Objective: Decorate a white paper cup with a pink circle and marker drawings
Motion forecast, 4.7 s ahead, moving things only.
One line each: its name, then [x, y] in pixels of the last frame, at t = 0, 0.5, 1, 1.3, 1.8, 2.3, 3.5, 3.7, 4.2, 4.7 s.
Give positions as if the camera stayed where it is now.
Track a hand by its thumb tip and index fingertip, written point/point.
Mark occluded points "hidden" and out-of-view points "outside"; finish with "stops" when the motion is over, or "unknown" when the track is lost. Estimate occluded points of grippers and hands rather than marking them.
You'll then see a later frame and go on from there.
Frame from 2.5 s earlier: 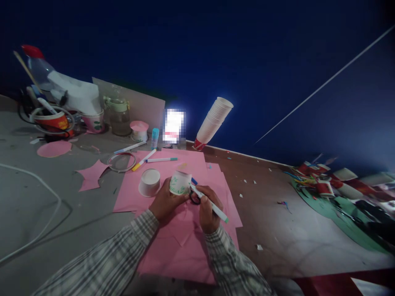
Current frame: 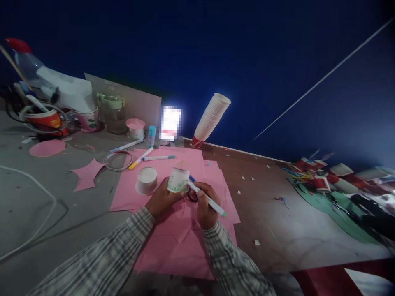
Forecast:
right hand: [201, 189]/[192, 185] [200, 188]/[192, 184] [197, 189]/[190, 183] [197, 189]/[190, 184] [195, 190]/[188, 184] [200, 187]/[191, 182] [199, 189]/[191, 184] [200, 189]/[191, 185] [194, 193]/[188, 185] [193, 192]/[188, 185]

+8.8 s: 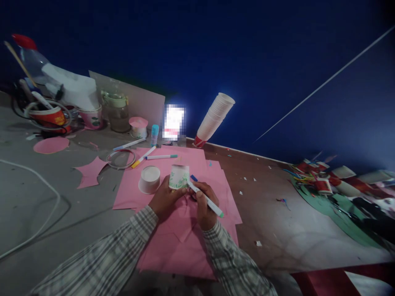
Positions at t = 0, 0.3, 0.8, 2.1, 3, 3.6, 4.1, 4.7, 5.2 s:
white paper cup with pink circle and green drawings: [179, 178] [179, 177] [179, 178] [179, 178] [179, 177] [179, 178] [179, 178] [176, 171] [175, 169]
white marker with green end: [206, 199] [206, 200] [205, 200] [205, 200] [210, 198] [205, 196] [207, 196] [214, 193] [204, 200]
left hand: [190, 187]/[181, 180] [189, 187]/[181, 180] [189, 187]/[180, 181] [191, 187]/[182, 180] [190, 188]/[182, 181] [191, 188]/[182, 179] [190, 188]/[182, 178] [179, 179]/[180, 186] [175, 177]/[175, 190]
right hand: [198, 190]/[191, 186] [198, 190]/[191, 185] [197, 191]/[190, 186] [198, 191]/[190, 185] [203, 190]/[196, 183] [200, 188]/[192, 183] [201, 188]/[194, 182] [214, 186]/[204, 180] [198, 191]/[192, 195]

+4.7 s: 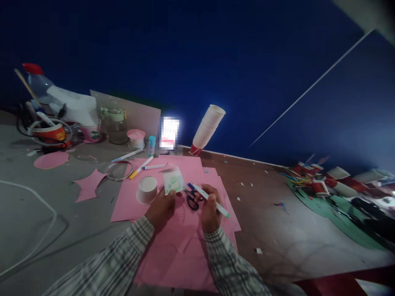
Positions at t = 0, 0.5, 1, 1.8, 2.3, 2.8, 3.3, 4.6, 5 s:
white paper cup with pink circle and green drawings: [173, 180] [172, 179] [166, 175] [165, 173] [166, 172] [171, 174] [176, 177] [177, 189] [176, 188]
white marker with green end: [211, 201] [201, 208] [200, 207] [196, 208] [196, 210] [191, 215] [191, 220] [213, 194] [191, 177]
pale yellow marker cap: hidden hidden [169, 197] [171, 195] [171, 193] [173, 195] [175, 200] [201, 178] [190, 174]
left hand: [176, 188]/[177, 195] [173, 186]/[173, 199] [166, 181]/[167, 190] [160, 178]/[172, 186] [161, 177]/[172, 184] [166, 185]/[178, 191] [166, 187]/[185, 194] [184, 200]/[181, 186] [182, 197]/[179, 188]
right hand: [210, 194]/[201, 188] [195, 199]/[190, 203] [192, 198]/[187, 204] [189, 200]/[185, 204] [189, 202]/[184, 203] [182, 209]/[177, 199] [180, 214]/[171, 195] [202, 189]/[198, 181] [192, 189]/[182, 183]

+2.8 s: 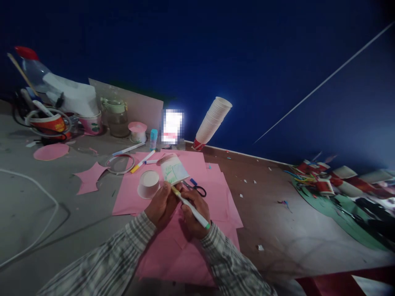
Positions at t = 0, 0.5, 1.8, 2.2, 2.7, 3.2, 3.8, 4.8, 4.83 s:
white paper cup with pink circle and green drawings: [173, 169] [178, 173] [179, 184] [178, 184] [178, 181] [179, 186] [191, 192] [182, 192] [181, 191]
white marker with green end: [194, 211] [194, 216] [216, 190] [193, 173] hidden hidden [182, 176] hidden hidden
pale yellow marker cap: [175, 191] [177, 195] [204, 173] [193, 169] hidden hidden [182, 171] hidden hidden
left hand: [168, 181]/[180, 186] [168, 182]/[187, 189] [186, 195]/[183, 181] [184, 192]/[181, 183] [184, 191]/[179, 181] [186, 196]/[174, 181] [195, 209]/[180, 186] [186, 197]/[184, 184] [185, 196]/[183, 184]
right hand: [185, 205]/[179, 194] [183, 210]/[173, 190] [205, 185]/[200, 177] [194, 184]/[183, 178] [185, 164]/[180, 164] [201, 175]/[198, 170] [196, 189]/[190, 179] [206, 181]/[201, 173] [205, 180]/[202, 174]

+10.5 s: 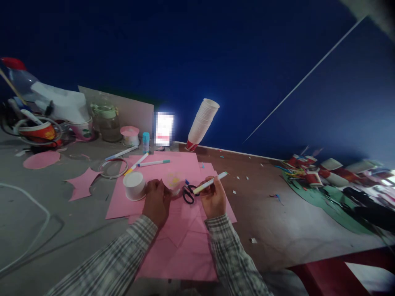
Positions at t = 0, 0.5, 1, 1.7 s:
white marker with green end: [210, 183] [211, 182] [196, 196] [203, 197]
left hand: [167, 192]/[169, 187] [167, 192]/[163, 185] [191, 209]/[190, 218] [198, 207]/[200, 217]
right hand: [216, 176]/[208, 179] [216, 175]/[208, 180] [194, 197]/[186, 202] [198, 197]/[189, 210]

